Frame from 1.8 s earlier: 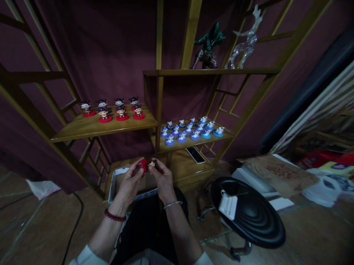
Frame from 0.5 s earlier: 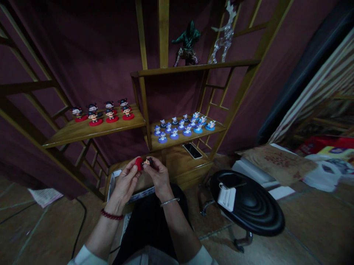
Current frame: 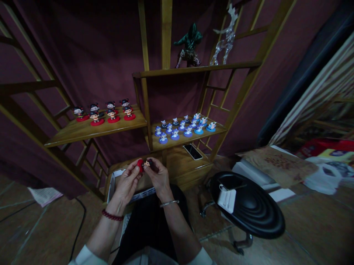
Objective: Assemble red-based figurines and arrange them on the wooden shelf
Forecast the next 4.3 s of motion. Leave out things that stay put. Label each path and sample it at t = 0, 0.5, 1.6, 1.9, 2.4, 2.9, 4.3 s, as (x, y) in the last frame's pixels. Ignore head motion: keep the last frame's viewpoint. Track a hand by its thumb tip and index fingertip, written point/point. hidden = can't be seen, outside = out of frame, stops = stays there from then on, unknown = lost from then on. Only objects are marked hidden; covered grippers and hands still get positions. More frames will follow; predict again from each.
small black-haired figurine: (147, 164) (144, 166) (135, 167) stops
round red figurine base: (140, 166) (137, 168) (130, 170) (132, 171) (132, 169) (137, 169) (137, 170)
left hand: (139, 167)/(140, 161) (137, 169)/(137, 164) (130, 170)/(130, 166) (131, 171)/(132, 166) (133, 169)/(132, 164) (135, 169)/(134, 164) (136, 170)/(136, 166)
right hand: (145, 166)/(147, 160) (142, 168)/(141, 162) (135, 169)/(131, 162) (136, 169)/(131, 160) (135, 172)/(135, 158) (136, 173)/(136, 162) (135, 176)/(134, 163)

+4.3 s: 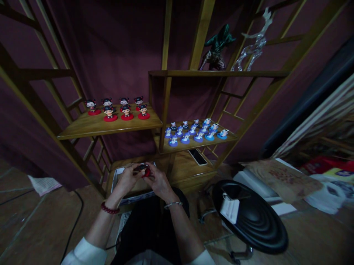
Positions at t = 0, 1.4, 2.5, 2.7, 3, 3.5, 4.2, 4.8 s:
small black-haired figurine: (143, 169) (142, 164) (130, 162) (122, 157) (104, 138) (88, 121) (80, 111) (85, 113)
round red figurine base: (147, 172) (142, 169) (130, 168) (122, 163) (105, 145) (91, 130) (82, 118) (87, 120)
left hand: (146, 172)/(145, 167) (142, 177)/(142, 164) (133, 174)/(133, 160) (125, 168)/(123, 155) (110, 153)/(106, 139) (98, 135)/(94, 123) (90, 122)/(88, 115) (91, 122)/(86, 108)
right hand: (144, 178)/(143, 164) (142, 173)/(143, 159) (134, 172)/(135, 156) (136, 170)/(137, 158) (139, 169)/(138, 164) (111, 137)/(105, 128) (90, 120)/(86, 118) (92, 121)/(89, 122)

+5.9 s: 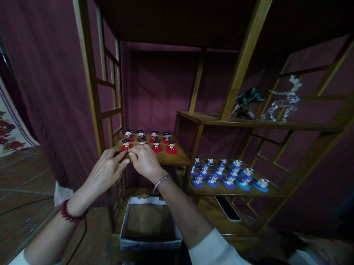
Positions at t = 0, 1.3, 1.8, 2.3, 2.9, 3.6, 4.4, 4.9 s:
left hand: (129, 161)/(127, 153) (129, 157)/(127, 148) (133, 159)/(135, 151) (144, 160)/(145, 152) (164, 165)/(170, 159) (155, 164)/(157, 158) (154, 157)/(155, 158) (151, 158)/(149, 158)
right hand: (130, 153)/(127, 154) (140, 157)/(139, 157) (138, 158)/(139, 155) (158, 161)/(156, 156) (167, 163)/(164, 155) (163, 162)/(162, 153) (159, 158)/(160, 155) (159, 158)/(159, 154)

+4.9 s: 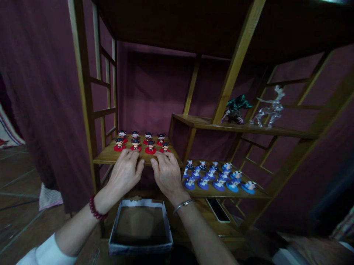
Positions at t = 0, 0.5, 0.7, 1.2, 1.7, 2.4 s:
left hand: (143, 160)/(142, 159) (124, 157)/(123, 151) (125, 157)/(127, 149) stops

